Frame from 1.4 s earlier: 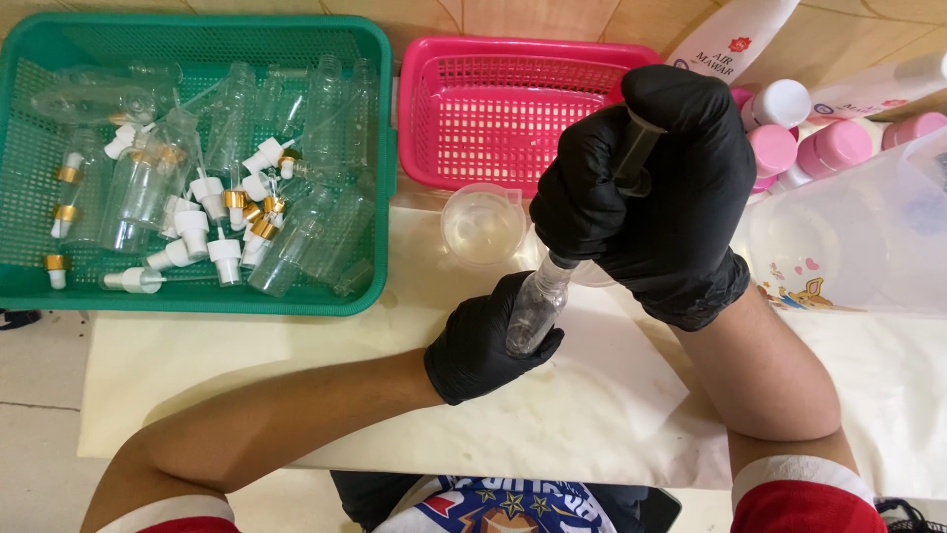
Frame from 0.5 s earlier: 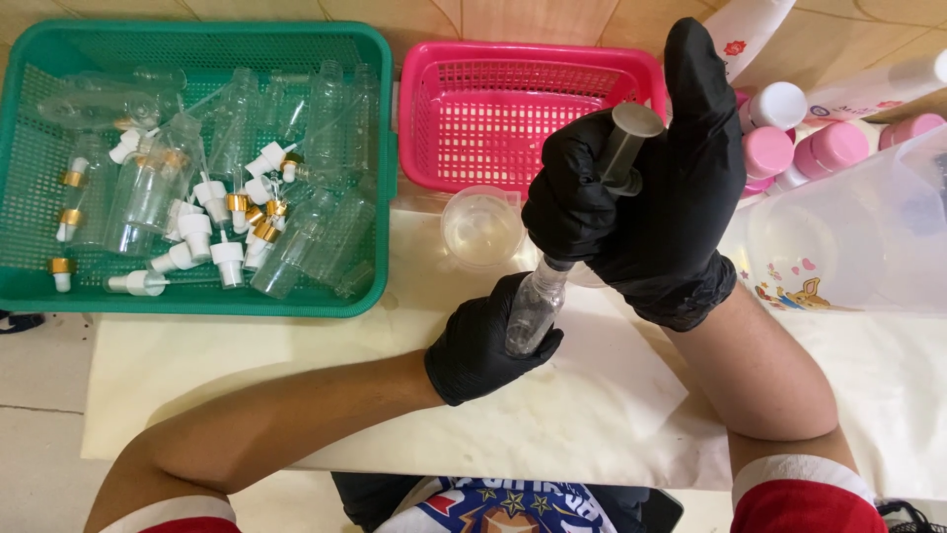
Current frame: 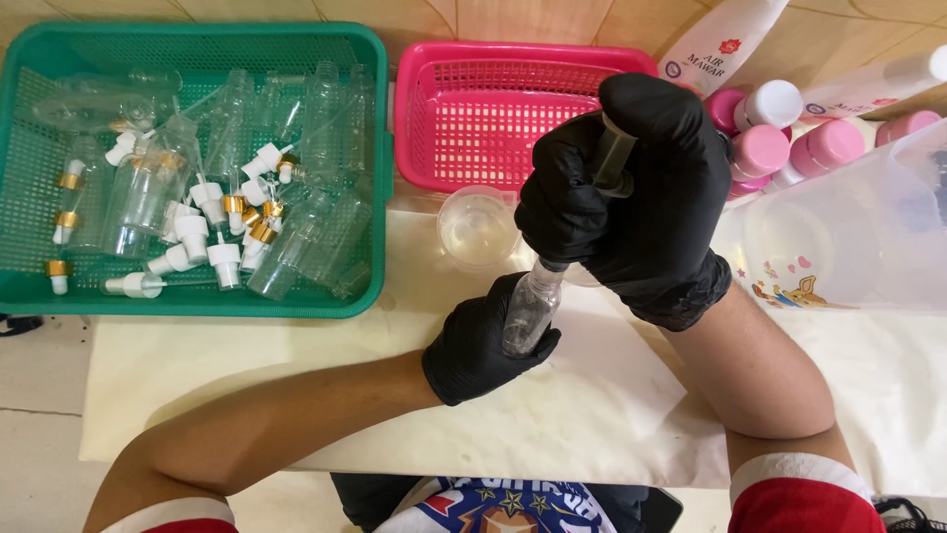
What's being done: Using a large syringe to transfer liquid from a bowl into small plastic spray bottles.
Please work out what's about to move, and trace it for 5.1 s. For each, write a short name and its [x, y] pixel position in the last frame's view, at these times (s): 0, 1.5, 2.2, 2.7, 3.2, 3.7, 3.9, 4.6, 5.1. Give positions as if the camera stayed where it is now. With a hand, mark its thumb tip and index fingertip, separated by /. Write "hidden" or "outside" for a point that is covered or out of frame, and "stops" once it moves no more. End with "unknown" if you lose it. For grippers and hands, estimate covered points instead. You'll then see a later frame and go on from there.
large clear plastic syringe: [595, 197] [597, 202] [596, 203] [576, 200] [584, 195] [587, 200] stops
right hand: [609, 95]/[607, 199] [606, 104]/[608, 205] [619, 96]/[597, 206] [673, 39]/[572, 200] [614, 90]/[580, 200] [603, 103]/[581, 209] [597, 110]/[584, 211] [599, 105]/[588, 216] [597, 114]/[586, 214]

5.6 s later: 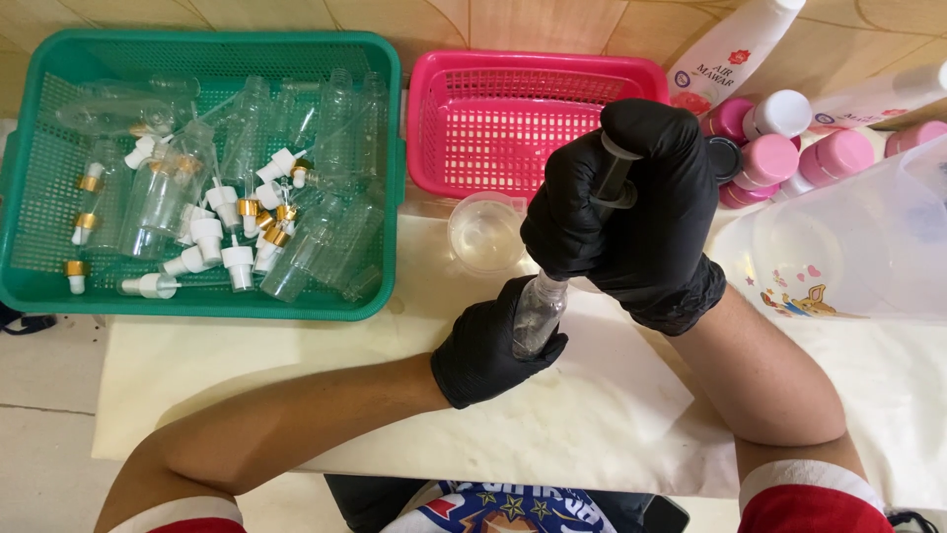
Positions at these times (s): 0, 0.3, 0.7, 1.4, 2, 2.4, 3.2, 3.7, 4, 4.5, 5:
right hand: [614, 116]/[601, 212] [651, 81]/[606, 210] [688, 64]/[604, 201] [606, 114]/[587, 210] [602, 121]/[590, 216] [602, 123]/[590, 217] [669, 66]/[582, 209] [640, 83]/[578, 215] [593, 123]/[581, 216] [595, 126]/[594, 209] [653, 73]/[589, 216]

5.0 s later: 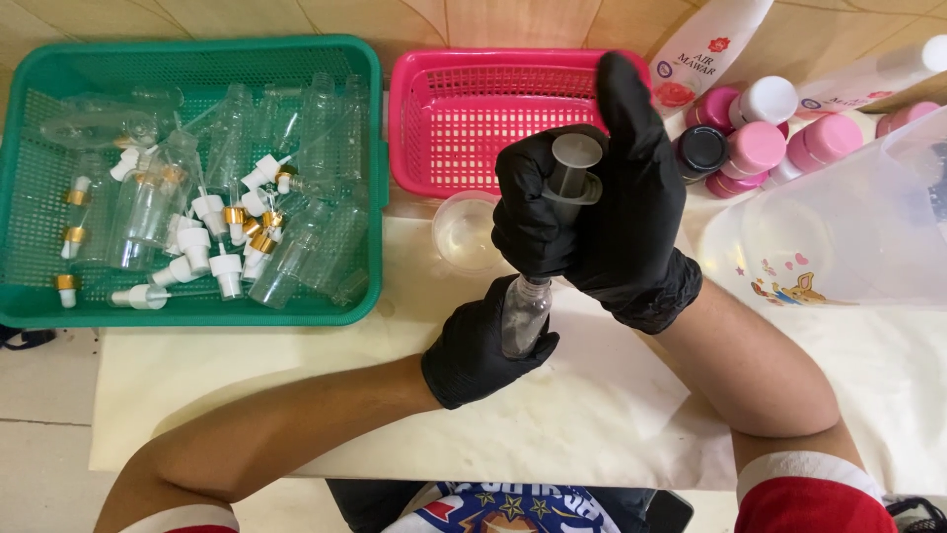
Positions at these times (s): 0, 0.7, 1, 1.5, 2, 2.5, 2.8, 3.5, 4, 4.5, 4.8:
large clear plastic syringe: [562, 210] [559, 210] [562, 212] [562, 212] [559, 214] [559, 282] [539, 300] [535, 302] [526, 307] [528, 305] [538, 312]
left hand: [552, 337]/[526, 283] [550, 338]/[524, 281] [551, 339]/[525, 281] [550, 341]/[524, 284] [549, 335]/[525, 285] [560, 333]/[537, 289] [548, 321]/[533, 285] [546, 326]/[534, 288] [544, 333]/[536, 294] [544, 338]/[536, 297] [542, 344]/[535, 304]
right hand: [613, 66]/[558, 213] [552, 125]/[545, 205] [550, 133]/[571, 202] [550, 137]/[586, 194] [586, 86]/[547, 222] [567, 242]/[540, 266] [579, 245]/[554, 269] [608, 262]/[590, 282] [600, 285]/[587, 304] [594, 290]/[586, 307] [592, 290]/[586, 306]

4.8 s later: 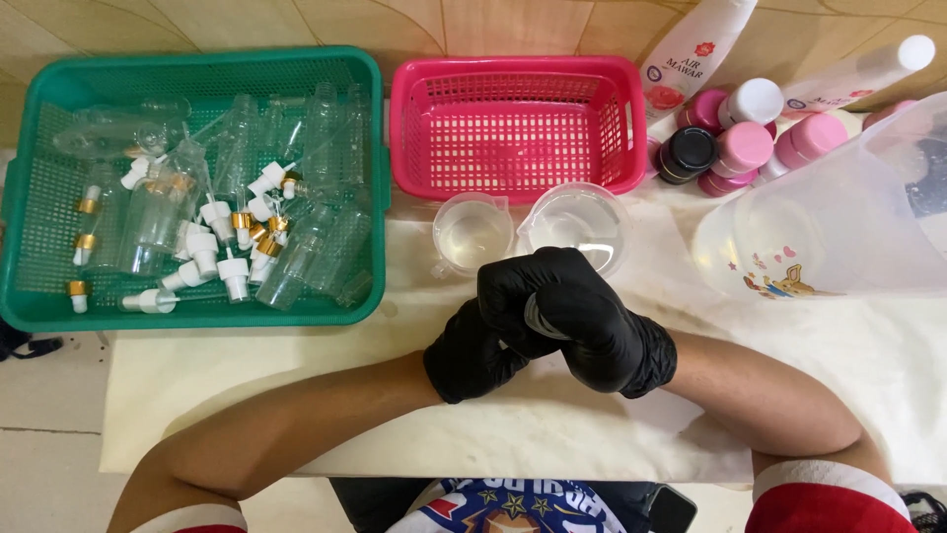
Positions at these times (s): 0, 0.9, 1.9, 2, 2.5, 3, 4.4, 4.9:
large clear plastic syringe: [539, 315] [537, 329] [534, 324] [530, 314] [636, 202] [638, 184] [628, 195] [614, 197]
left hand: [544, 346]/[536, 308] [533, 356]/[541, 334] [522, 343]/[490, 335] [526, 342]/[495, 327] [540, 335]/[503, 295] [535, 319]/[496, 286] [616, 225]/[622, 179] [619, 221]/[626, 172]
right hand: [591, 293]/[586, 309] [519, 325]/[534, 349] [572, 240]/[594, 246] [576, 228]/[599, 233] [614, 171]/[646, 175] [614, 186]/[620, 148] [600, 205]/[668, 194] [612, 190]/[655, 206]

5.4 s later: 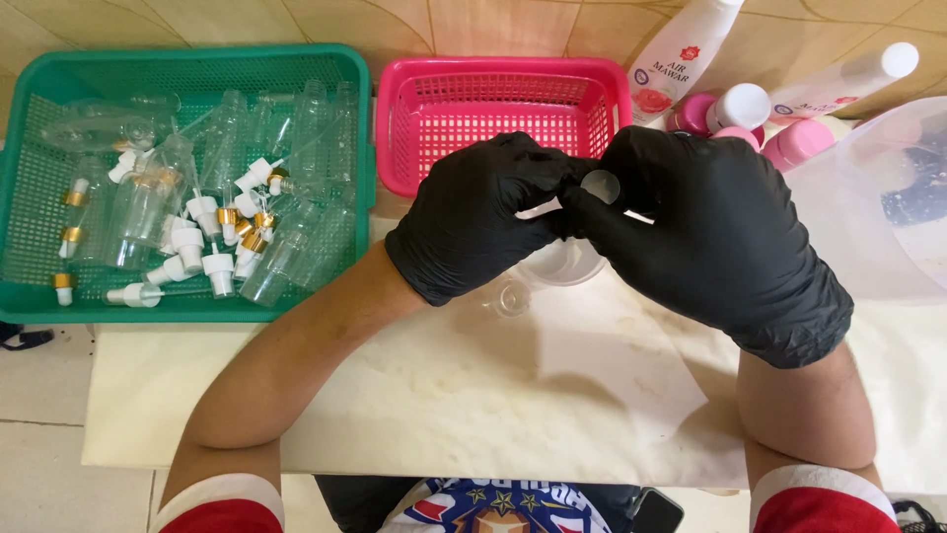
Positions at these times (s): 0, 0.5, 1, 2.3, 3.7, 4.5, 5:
left hand: [580, 213]/[593, 172] [583, 220]/[590, 175] [585, 222]/[578, 184] [593, 225]/[595, 187] [589, 230]/[579, 192] [590, 232]/[577, 190] [591, 233]/[585, 191]
right hand: [584, 190]/[622, 206] [578, 183]/[621, 210] [579, 182]/[617, 207] [579, 173]/[647, 205] [587, 162]/[650, 191] [599, 157]/[667, 193] [611, 147]/[685, 191]

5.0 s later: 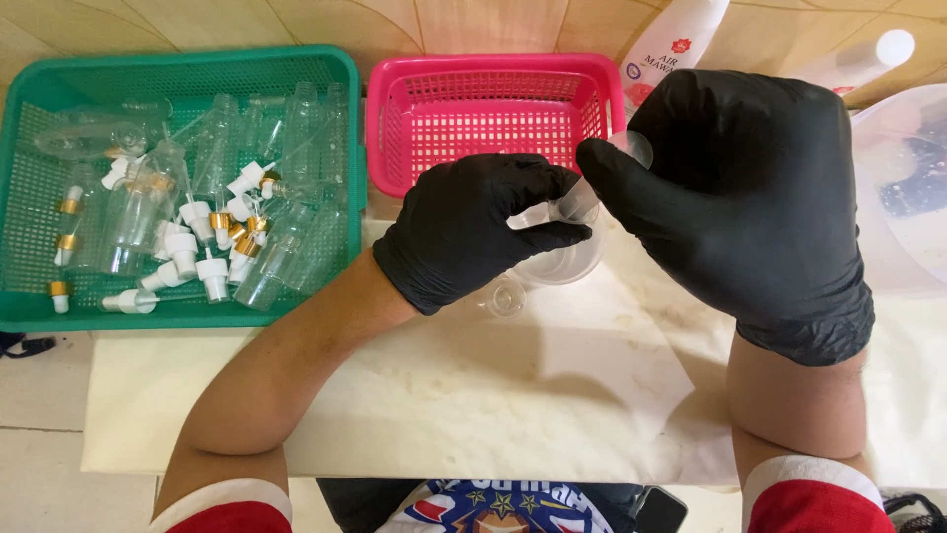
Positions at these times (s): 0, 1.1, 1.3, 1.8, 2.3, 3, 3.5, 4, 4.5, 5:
left hand: [581, 231]/[576, 189] [583, 232]/[577, 195] [584, 230]/[576, 196] [591, 227]/[573, 172] [593, 232]/[568, 183] [587, 228]/[560, 178] [591, 232]/[564, 151] [592, 231]/[576, 138] [590, 240]/[558, 171] [556, 205]/[556, 171]
right hand: [598, 144]/[672, 188] [617, 134]/[703, 186] [618, 132]/[686, 172] [657, 82]/[602, 143] [675, 149]/[630, 100] [585, 127]/[541, 143] [616, 127]/[547, 136] [597, 170]/[542, 130] [581, 178]/[528, 147] [546, 206]/[534, 136]

